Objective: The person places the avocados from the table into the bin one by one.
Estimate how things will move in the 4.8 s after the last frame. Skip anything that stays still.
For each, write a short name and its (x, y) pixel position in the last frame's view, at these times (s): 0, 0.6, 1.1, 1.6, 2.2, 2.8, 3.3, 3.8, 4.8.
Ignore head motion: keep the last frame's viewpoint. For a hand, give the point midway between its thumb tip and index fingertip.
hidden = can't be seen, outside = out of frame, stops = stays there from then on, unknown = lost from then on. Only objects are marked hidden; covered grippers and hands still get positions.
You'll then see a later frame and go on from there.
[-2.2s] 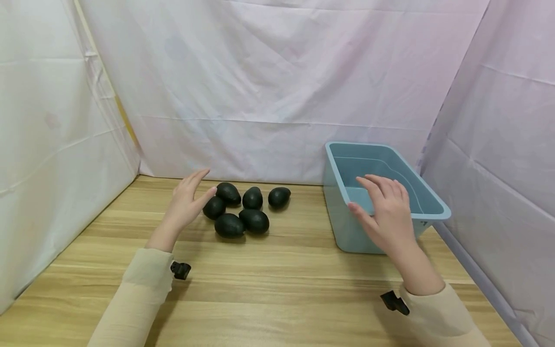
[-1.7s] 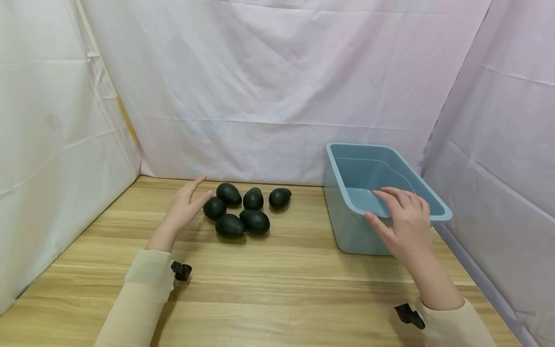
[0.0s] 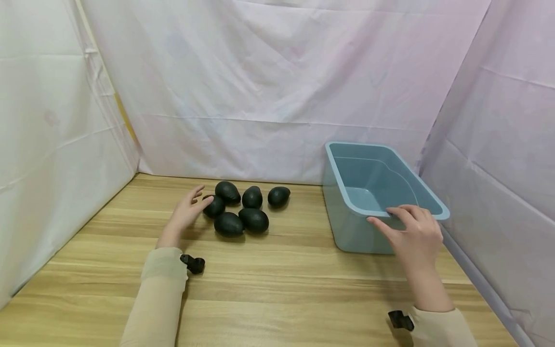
left hand: (207, 190) (211, 197) stops

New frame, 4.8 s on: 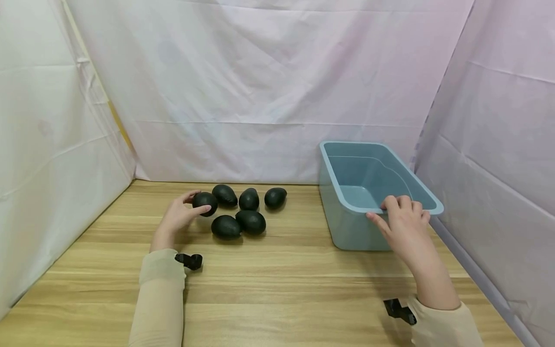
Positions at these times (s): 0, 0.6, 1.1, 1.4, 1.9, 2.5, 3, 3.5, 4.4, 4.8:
dark green avocado: (205, 203) (206, 199) (210, 196) (213, 194) (224, 192) (236, 190) (244, 190) (253, 187) (272, 185) (278, 185)
left hand: (204, 198) (205, 192) (211, 189) (214, 186) (224, 183) (237, 184) (245, 183) (255, 181) (274, 178) (281, 178)

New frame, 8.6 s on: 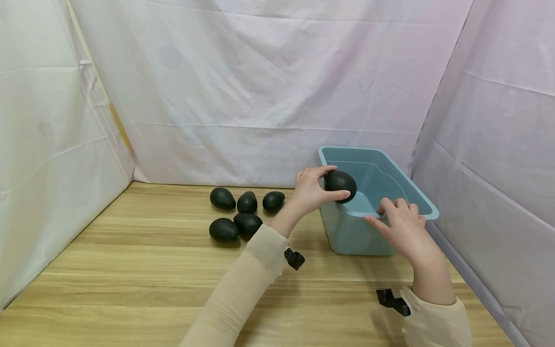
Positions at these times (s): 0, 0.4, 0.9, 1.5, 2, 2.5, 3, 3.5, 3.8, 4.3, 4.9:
dark green avocado: (340, 186) (343, 185) (348, 187) (355, 192) (356, 195) (357, 202) (358, 208) stops
left hand: (345, 180) (349, 179) (354, 181) (362, 186) (363, 190) (363, 194) (363, 195) (362, 190) (361, 190) (359, 187) (350, 186)

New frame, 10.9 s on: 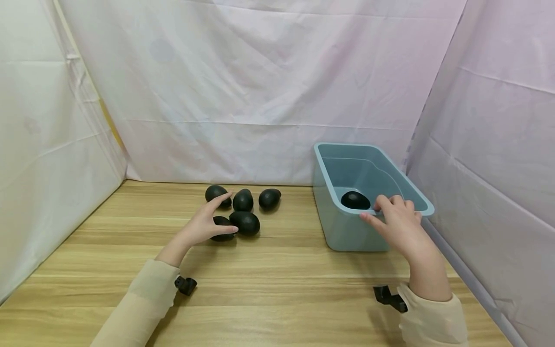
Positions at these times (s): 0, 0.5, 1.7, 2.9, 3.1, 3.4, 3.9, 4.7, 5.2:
dark green avocado: (220, 228) (220, 228) (220, 228) (219, 230) (219, 230) (219, 230) (218, 224) (218, 217) (219, 214)
left hand: (234, 211) (229, 213) (222, 221) (222, 228) (222, 228) (222, 228) (222, 221) (222, 213) (225, 211)

